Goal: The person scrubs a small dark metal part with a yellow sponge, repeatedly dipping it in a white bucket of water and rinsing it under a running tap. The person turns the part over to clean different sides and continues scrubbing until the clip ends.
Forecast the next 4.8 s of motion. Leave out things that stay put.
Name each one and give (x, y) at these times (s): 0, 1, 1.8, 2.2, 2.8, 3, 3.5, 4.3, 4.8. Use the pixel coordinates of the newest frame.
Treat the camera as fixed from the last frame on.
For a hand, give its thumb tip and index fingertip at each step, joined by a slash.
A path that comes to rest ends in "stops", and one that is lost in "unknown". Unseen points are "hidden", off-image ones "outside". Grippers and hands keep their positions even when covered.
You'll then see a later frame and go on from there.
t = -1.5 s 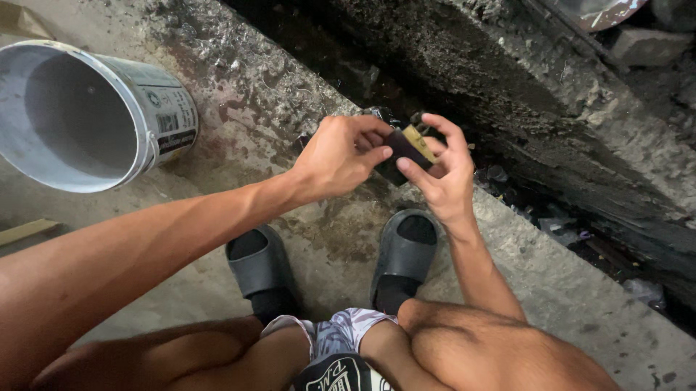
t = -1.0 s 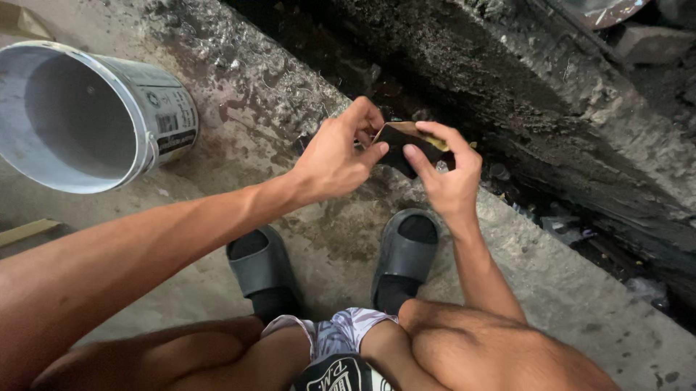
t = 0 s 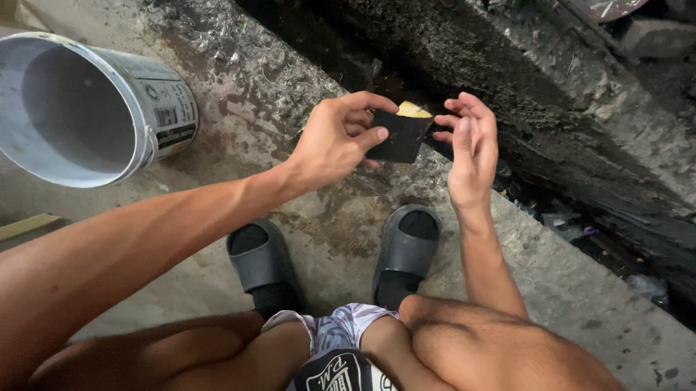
yellow sanding block: (410, 112) (362, 115) (374, 114) (373, 109) hidden hidden hidden hidden hidden
black sandpaper sheet: (399, 138) (419, 147) (388, 137) (392, 135) (392, 126) (393, 127) (397, 141) (406, 173) (440, 137)
left hand: (383, 132)/(395, 110) (355, 106)/(363, 91) (382, 122)/(392, 104) (380, 113)/(386, 99) (384, 110)/(369, 103) (382, 105)/(371, 106) (390, 110)/(383, 116) (391, 139)/(392, 145) (369, 114)/(356, 111)
right hand: (458, 119)/(460, 94) (454, 132)/(454, 120) (393, 118)/(401, 106) (399, 117)/(417, 93) (394, 139)/(397, 121) (395, 139)/(397, 125) (394, 174)/(418, 154) (429, 194)/(431, 181) (429, 133)/(445, 129)

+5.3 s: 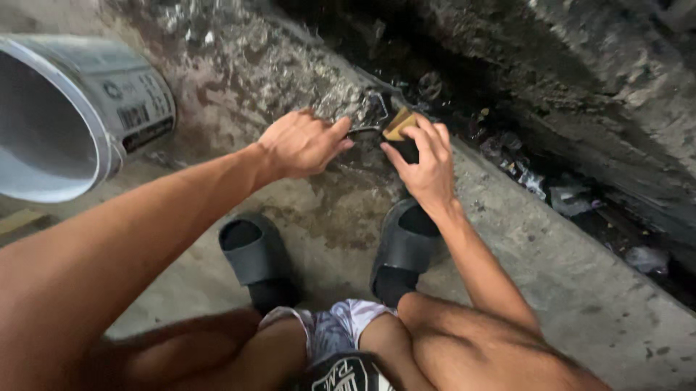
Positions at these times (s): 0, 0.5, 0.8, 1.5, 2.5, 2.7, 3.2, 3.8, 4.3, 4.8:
yellow sanding block: (400, 125) (403, 127) (403, 124) (394, 129) (416, 117) (413, 117) (365, 130) (347, 149) (333, 163) (333, 163)
black sandpaper sheet: (406, 149) (400, 150) (397, 147) hidden (421, 139) (420, 140) (370, 152) hidden hidden hidden
dark metal bracket: (368, 117) (358, 106) (358, 107) (354, 106) (365, 134) (372, 138) (341, 112) (320, 94) stops
left hand: (347, 147)/(337, 130) (348, 149)/(338, 137) (349, 147)/(341, 132) (352, 144)/(350, 120) (356, 127)/(322, 134) (374, 116)/(353, 119) (356, 68)/(344, 92) (351, 91)/(339, 113) stops
right hand: (385, 148)/(406, 131) (379, 147)/(399, 131) (375, 146)/(389, 130) (376, 143)/(389, 128) (401, 137)/(419, 121) (400, 139)/(416, 122) (359, 153)/(369, 130) (347, 162)/(343, 135) (347, 165)/(342, 143) (353, 165)/(347, 148)

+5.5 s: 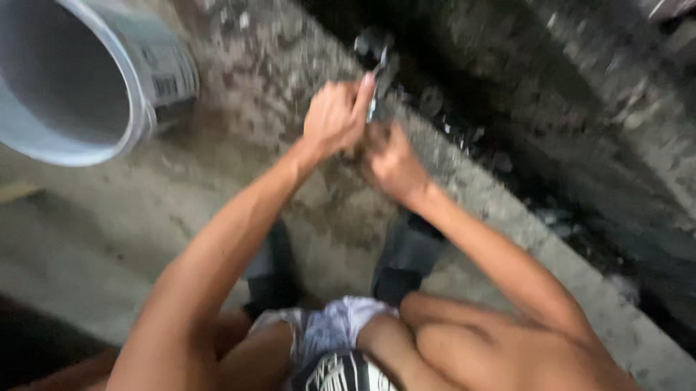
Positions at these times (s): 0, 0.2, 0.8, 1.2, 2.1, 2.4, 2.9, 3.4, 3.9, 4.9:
yellow sanding block: hidden hidden hidden (367, 137) (398, 105) (409, 94) (393, 84) (391, 76) (393, 91) (393, 80)
black sandpaper sheet: hidden hidden hidden hidden hidden (419, 116) (403, 105) (401, 97) (402, 112) (400, 100)
right hand: (367, 147)/(365, 126) (364, 151)/(364, 132) (366, 151)/(361, 129) (374, 153)/(365, 128) (375, 148)/(369, 126) (399, 118)/(408, 103) (381, 106)/(393, 90) (382, 102)/(392, 86) (381, 101)/(387, 89) (392, 97)/(396, 82)

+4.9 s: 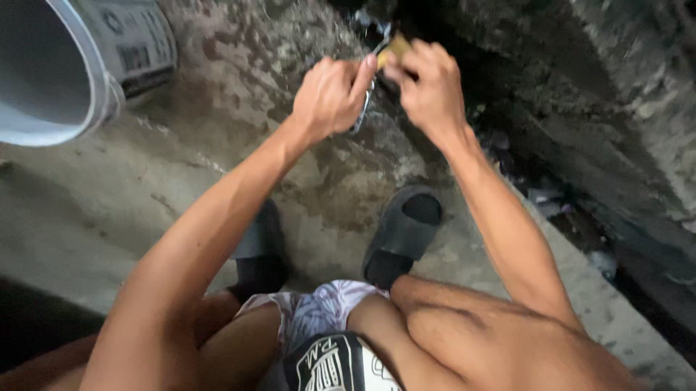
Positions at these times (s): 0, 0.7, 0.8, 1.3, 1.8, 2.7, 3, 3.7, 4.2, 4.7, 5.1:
yellow sanding block: (394, 52) (404, 45) (395, 57) (404, 45) (496, 65) outside outside outside (49, 32) outside outside
black sandpaper sheet: (400, 75) (405, 66) (403, 76) (407, 65) (495, 80) outside hidden hidden hidden hidden outside
dark metal bracket: (374, 52) (374, 54) (375, 53) (376, 49) (366, 44) outside outside (74, 37) (75, 45) (55, 41) (64, 43)
left hand: (373, 59)/(357, 91) (374, 59)/(358, 91) (374, 61)/(359, 91) (375, 58)/(365, 83) (378, 20)/(365, 32) outside outside (38, 29)/(23, 11) outside outside (42, 27)/(40, 7)
right hand: (391, 71)/(397, 55) (390, 65)/(405, 34) (392, 68)/(405, 41) (407, 53)/(419, 21) (481, 73)/(491, 62) outside outside outside (50, 28)/(77, 3) outside outside

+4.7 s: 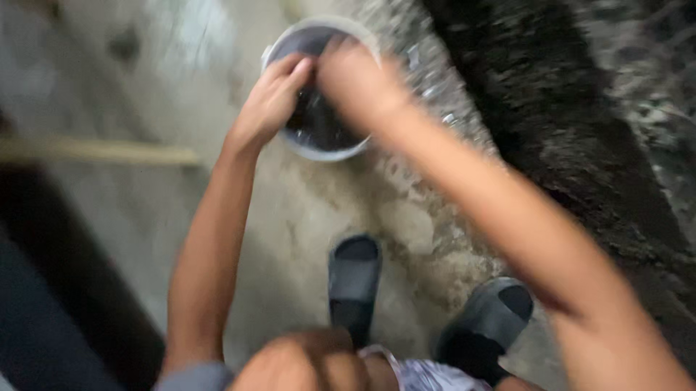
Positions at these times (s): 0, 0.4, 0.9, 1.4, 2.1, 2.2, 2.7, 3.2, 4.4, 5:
yellow sanding block: (336, 77) (343, 56) (531, 89) (547, 139) (474, 170) (469, 176) (465, 153) (475, 129) (484, 124) (484, 162)
black sandpaper sheet: hidden (346, 75) (511, 110) (528, 155) (468, 188) (467, 193) (465, 169) (469, 146) (476, 139) (478, 179)
dark metal bracket: (315, 106) (318, 109) (327, 107) (464, 150) (427, 179) (430, 181) (425, 173) (433, 156) (438, 159) (439, 161)
left hand: (302, 58)/(317, 65) (320, 97)/(315, 87) (344, 72)/(323, 80) (490, 113)/(466, 138) (434, 155)/(436, 156) (429, 168)/(433, 163) (428, 147)/(433, 150) (440, 155)/(441, 134) (447, 153)/(448, 137) (451, 142)/(454, 133)
right hand: (337, 77)/(342, 70) (351, 76)/(352, 53) (508, 92)/(517, 74) (535, 134)/(540, 119) (454, 167)/(470, 154) (449, 172)/(467, 156) (444, 154)/(463, 139) (452, 128)/(476, 107) (463, 131)/(483, 117) (471, 156)/(494, 141)

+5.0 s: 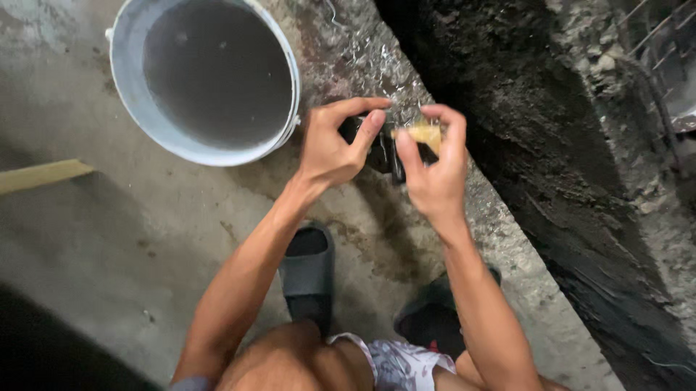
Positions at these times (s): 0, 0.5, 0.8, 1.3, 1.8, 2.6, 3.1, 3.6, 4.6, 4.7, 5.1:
yellow sanding block: (422, 136) (424, 101) (424, 101) (440, 71) (423, 113) (468, 128) (432, 147) (413, 141) (446, 120) (470, 107) (432, 161)
black sandpaper sheet: (416, 156) (418, 118) (419, 118) (426, 89) (420, 131) (449, 149) (416, 169) (411, 158) (444, 134) (448, 127) (427, 177)
dark metal bracket: (371, 141) (375, 141) (374, 142) (365, 137) (371, 140) (366, 158) (349, 165) (358, 162) (381, 159) (376, 162) (369, 159)
left hand: (381, 119)/(385, 105) (382, 121)/(382, 109) (383, 119)/(383, 108) (373, 115)/(381, 111) (379, 115)/(383, 106) (374, 141)/(382, 129) (356, 168)/(363, 152) (352, 152)/(373, 147) (373, 136)/(380, 141) (372, 135)/(380, 140) (390, 149)/(377, 144)
right hand: (407, 131)/(430, 109) (401, 113)/(430, 102) (399, 107)/(427, 98) (418, 62)/(437, 55) (401, 107)/(427, 97) (442, 125)/(462, 108) (415, 147)/(420, 133) (385, 141)/(402, 136) (421, 111)/(436, 117) (436, 97)/(447, 109) (407, 138)/(422, 139)

